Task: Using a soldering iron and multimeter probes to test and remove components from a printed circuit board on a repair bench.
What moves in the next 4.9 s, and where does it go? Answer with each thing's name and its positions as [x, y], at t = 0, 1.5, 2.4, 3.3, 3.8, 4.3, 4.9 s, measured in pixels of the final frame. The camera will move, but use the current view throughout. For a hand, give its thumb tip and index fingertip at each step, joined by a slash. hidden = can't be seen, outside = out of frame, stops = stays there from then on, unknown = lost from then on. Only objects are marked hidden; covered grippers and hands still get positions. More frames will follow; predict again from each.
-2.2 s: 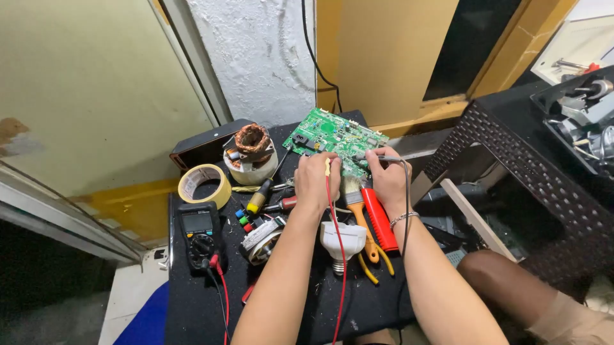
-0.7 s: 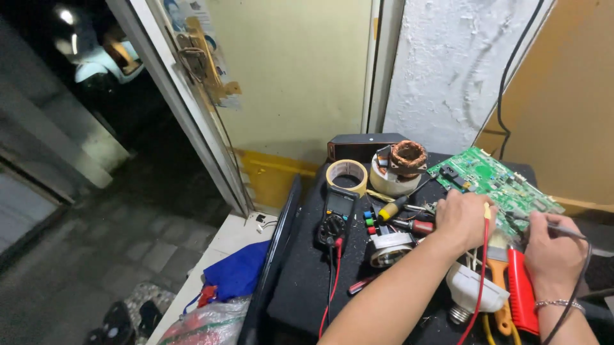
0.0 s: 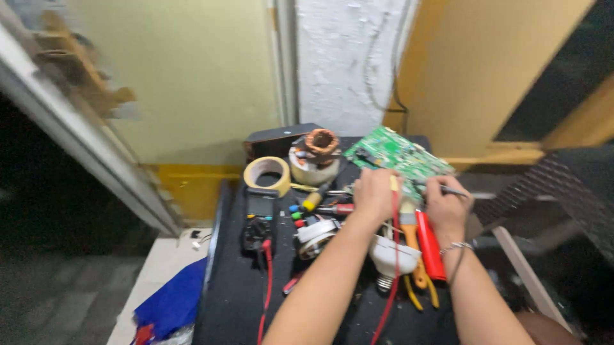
black multimeter probe: [441, 188] [458, 186] [464, 181] [465, 181] [466, 180] [439, 179] [441, 181]
right hand: [431, 181]/[427, 183] [448, 177]/[444, 178] [455, 177]/[453, 179] [453, 178]/[451, 178] [455, 173]/[454, 173] [432, 175]/[433, 170] [431, 177]/[433, 170]

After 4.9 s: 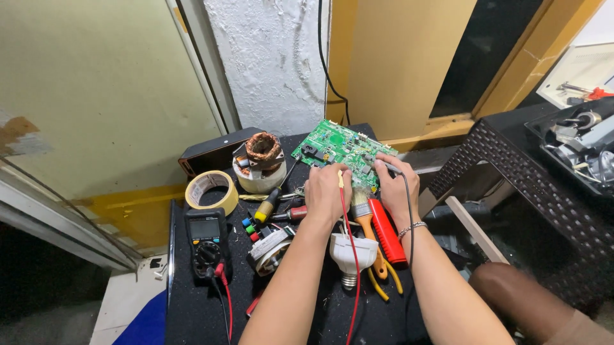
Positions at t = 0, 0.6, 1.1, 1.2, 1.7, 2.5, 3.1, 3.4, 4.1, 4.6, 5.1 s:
red multimeter probe: [341, 178] [341, 178] [340, 179] [341, 178] [345, 178] [347, 176] [332, 174] [295, 142] [296, 124] [300, 128] [303, 130]
black multimeter probe: [387, 165] [391, 162] [390, 165] [390, 163] [393, 165] [391, 163] [394, 164] [366, 164] [352, 160] [356, 165] [359, 158]
left hand: [349, 173]/[347, 172] [349, 173]/[347, 172] [347, 173]/[347, 172] [348, 174]/[347, 173] [349, 173]/[348, 174] [350, 170]/[349, 171] [340, 166]/[340, 163] [310, 132]/[308, 127] [300, 128]/[302, 132] [298, 134]/[302, 138] [299, 137]/[303, 139]
right hand: [377, 163]/[378, 155] [382, 160]/[383, 153] [382, 162]/[383, 154] [383, 161]/[384, 153] [382, 163]/[383, 156] [385, 162]/[384, 158] [386, 160]/[386, 156] [359, 165]/[357, 155] [353, 167]/[348, 152] [353, 167]/[348, 159] [360, 167]/[355, 151]

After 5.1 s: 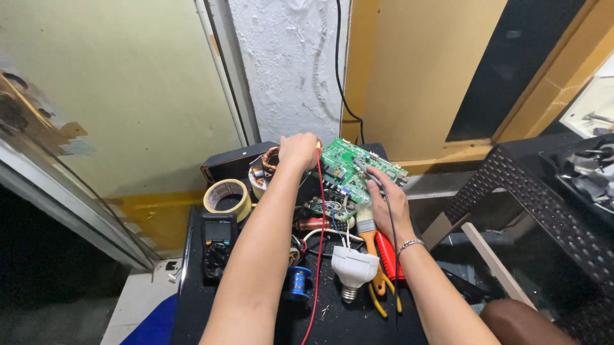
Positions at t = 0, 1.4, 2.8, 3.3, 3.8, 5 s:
black multimeter probe: [369, 174] [364, 173] [398, 181] [397, 181] [399, 182] [411, 176]
right hand: [370, 183]/[366, 168] [370, 177]/[362, 170] [408, 172]/[404, 180] [406, 171]/[401, 179] [394, 173]/[397, 179] [407, 170]/[406, 173]

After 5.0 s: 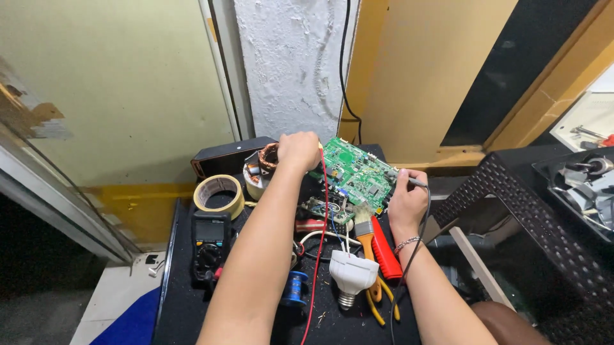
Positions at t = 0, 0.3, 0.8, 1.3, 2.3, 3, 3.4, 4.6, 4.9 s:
left hand: [315, 151]/[313, 152] [314, 151]/[313, 153] [315, 151]/[314, 153] [315, 151]/[314, 152] [316, 148]/[313, 149] [312, 151]/[312, 153] [312, 152]/[311, 153] [322, 152]/[324, 157] [324, 154]/[322, 161]
right hand: [403, 172]/[401, 176] [396, 174]/[394, 175] [392, 177]/[392, 174] [387, 177]/[385, 174] [402, 173]/[398, 178] [419, 171]/[412, 181] [418, 171]/[411, 182] stops

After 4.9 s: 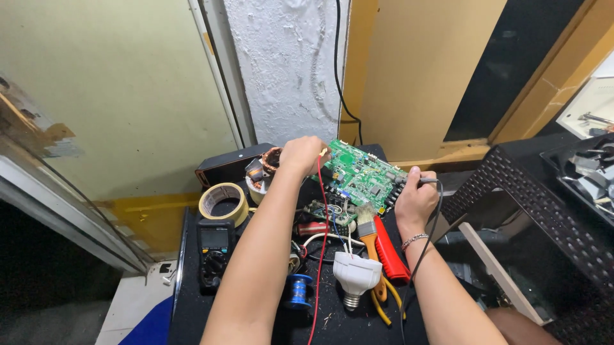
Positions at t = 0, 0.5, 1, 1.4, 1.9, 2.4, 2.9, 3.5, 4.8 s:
red multimeter probe: [323, 152] [323, 152] [324, 153] [325, 152] [333, 147] [332, 153] [333, 153] [336, 152] [331, 153]
black multimeter probe: [417, 180] [417, 181] [419, 181] [421, 180] [398, 178] [375, 175] [356, 176] [356, 176] [373, 173]
left hand: [326, 156]/[325, 163] [326, 156]/[324, 162] [329, 158]/[326, 158] [330, 158]/[327, 156] [335, 146]/[336, 144] [333, 157]/[333, 158] stops
right hand: [416, 169]/[412, 180] [416, 169]/[412, 180] [419, 168]/[417, 179] [422, 166]/[416, 177] [391, 170]/[389, 165] [370, 176]/[368, 167] [359, 184]/[354, 170] [361, 186]/[356, 174] [378, 176]/[369, 168]

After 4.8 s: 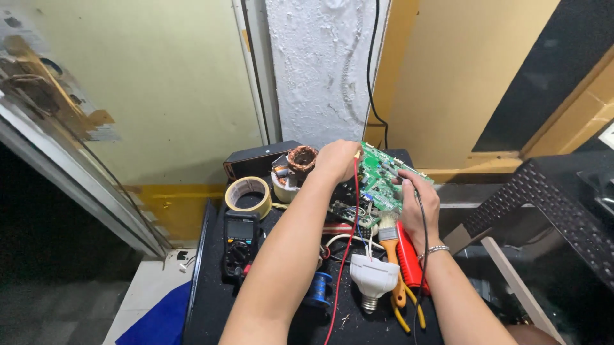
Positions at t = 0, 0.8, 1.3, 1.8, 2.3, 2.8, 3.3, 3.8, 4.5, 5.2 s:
red multimeter probe: [357, 154] [366, 161] [366, 162] [368, 162] [373, 165] [370, 166] [371, 163] [369, 162] [373, 160] [372, 154]
black multimeter probe: [400, 177] [400, 178] [401, 179] [403, 178] [407, 182] [408, 182] [416, 178] [414, 178] [414, 178] [418, 186]
left hand: [358, 158]/[358, 158] [374, 165]/[377, 163] [374, 165]/[375, 164] [374, 166]/[376, 164] [378, 168]/[379, 168] [375, 168]/[377, 167] [377, 167]/[379, 164] [377, 164]/[381, 161] [380, 161]/[382, 158] [380, 157]/[381, 155]
right hand: [406, 181]/[396, 172] [401, 179]/[400, 173] [399, 180]/[397, 173] [403, 178]/[396, 173] [407, 177]/[398, 175] [409, 178]/[399, 176] [422, 176]/[411, 175] stops

